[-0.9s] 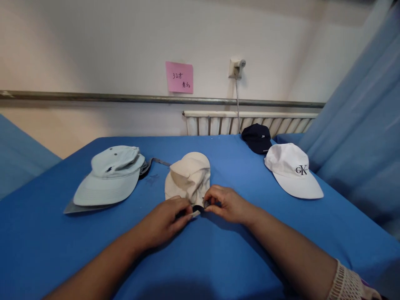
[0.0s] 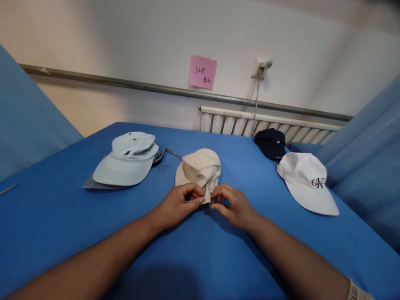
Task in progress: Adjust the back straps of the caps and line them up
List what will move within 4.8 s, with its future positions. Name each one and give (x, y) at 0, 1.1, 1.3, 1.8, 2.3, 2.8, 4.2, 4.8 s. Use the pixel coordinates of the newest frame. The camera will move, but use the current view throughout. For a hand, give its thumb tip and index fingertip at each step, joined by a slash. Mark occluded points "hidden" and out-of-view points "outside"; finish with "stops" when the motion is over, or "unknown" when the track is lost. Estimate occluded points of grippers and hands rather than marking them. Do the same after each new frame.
left hand: (205, 199)/(204, 202) (205, 203)/(205, 205) (205, 203)/(205, 205) (205, 204)/(206, 206) (206, 203)/(204, 206) (203, 206)/(208, 200) (205, 205)/(205, 206) (201, 214)/(202, 211)

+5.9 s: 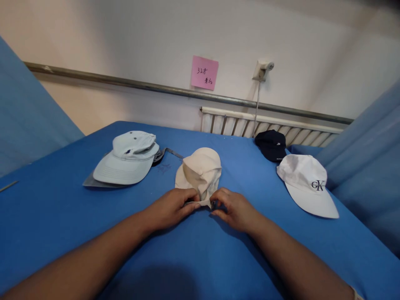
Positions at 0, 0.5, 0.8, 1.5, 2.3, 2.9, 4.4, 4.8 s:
right hand: (214, 213)/(211, 204) (213, 213)/(212, 206) (214, 211)/(213, 207) (216, 207)/(216, 204) (214, 208)/(212, 204) (212, 211)/(211, 206) (213, 204)/(212, 200) (212, 206)/(211, 201)

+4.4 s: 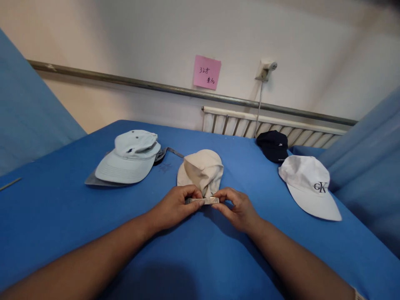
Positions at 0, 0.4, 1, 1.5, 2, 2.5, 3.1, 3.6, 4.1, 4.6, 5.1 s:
left hand: (206, 202)/(202, 205) (207, 203)/(203, 207) (205, 199)/(203, 202) (209, 201)/(204, 203) (201, 199)/(204, 201) (206, 200)/(205, 201) (202, 198)/(206, 200) (204, 200)/(203, 201) (207, 201)/(203, 205) (201, 209)/(199, 212) (203, 205)/(201, 209)
right hand: (215, 205)/(214, 200) (214, 206)/(213, 201) (215, 204)/(214, 199) (212, 207)/(211, 201) (216, 204)/(215, 199) (213, 206)/(212, 200) (216, 202)/(215, 197) (215, 205)/(214, 199) (213, 208)/(213, 201) (208, 216)/(206, 215) (211, 211)/(210, 208)

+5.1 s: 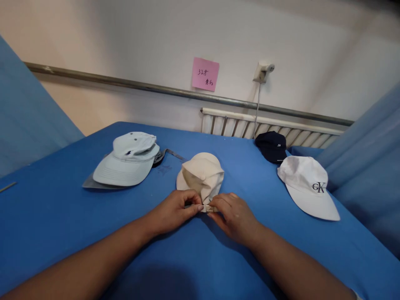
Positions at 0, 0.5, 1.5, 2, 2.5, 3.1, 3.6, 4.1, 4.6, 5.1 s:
left hand: (203, 207)/(201, 212) (203, 206)/(201, 209) (210, 205)/(202, 196) (204, 198)/(195, 189) (208, 201)/(200, 194) (206, 200)/(203, 197) (200, 192)/(202, 189) (201, 196)/(202, 197) (183, 192)/(181, 195) (192, 198)/(195, 194)
right hand: (211, 213)/(210, 210) (211, 213)/(211, 206) (206, 210)/(204, 206) (226, 183)/(221, 192) (221, 190)/(221, 191) (218, 192)/(216, 190) (228, 184)/(231, 183) (227, 188)/(225, 186) (223, 193)/(220, 194) (216, 199)/(216, 200)

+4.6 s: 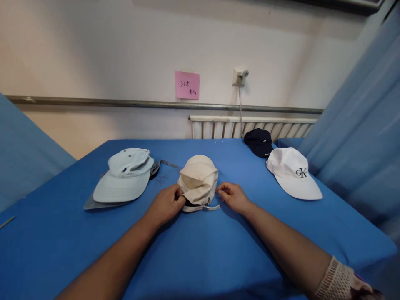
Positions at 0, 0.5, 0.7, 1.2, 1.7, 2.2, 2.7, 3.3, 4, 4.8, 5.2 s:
left hand: (182, 198)/(181, 201) (190, 202)/(193, 198) (189, 197)/(188, 197) (184, 183)/(179, 188) (185, 186)/(181, 187) (188, 188)/(184, 188) (188, 198)/(189, 194) (195, 203)/(190, 190) (193, 205)/(197, 198) stops
right hand: (219, 193)/(217, 194) (213, 199)/(213, 200) (211, 207)/(212, 203) (201, 209)/(201, 203) (195, 202)/(197, 194) (197, 202)/(198, 200) (198, 201)/(198, 201) (200, 200)/(200, 203) (203, 200)/(203, 200) (202, 202)/(204, 200) (200, 205)/(200, 201)

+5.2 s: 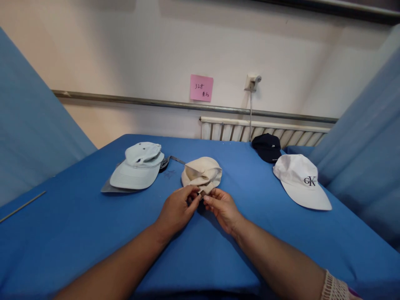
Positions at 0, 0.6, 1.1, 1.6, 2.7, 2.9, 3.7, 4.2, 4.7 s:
left hand: (201, 198)/(202, 193) (200, 194)/(196, 180) (199, 193)/(194, 185) (202, 192)/(194, 180) (203, 192)/(194, 182) (203, 192)/(194, 182) (202, 191)/(193, 181) (200, 193)/(194, 184) (198, 192)/(194, 186)
right hand: (204, 198)/(205, 194) (204, 194)/(205, 194) (202, 195)/(204, 195) (202, 195)/(202, 196) (204, 193)/(205, 201) (202, 193)/(205, 201) (203, 193)/(204, 200) (213, 186)/(215, 189) (214, 187)/(218, 191)

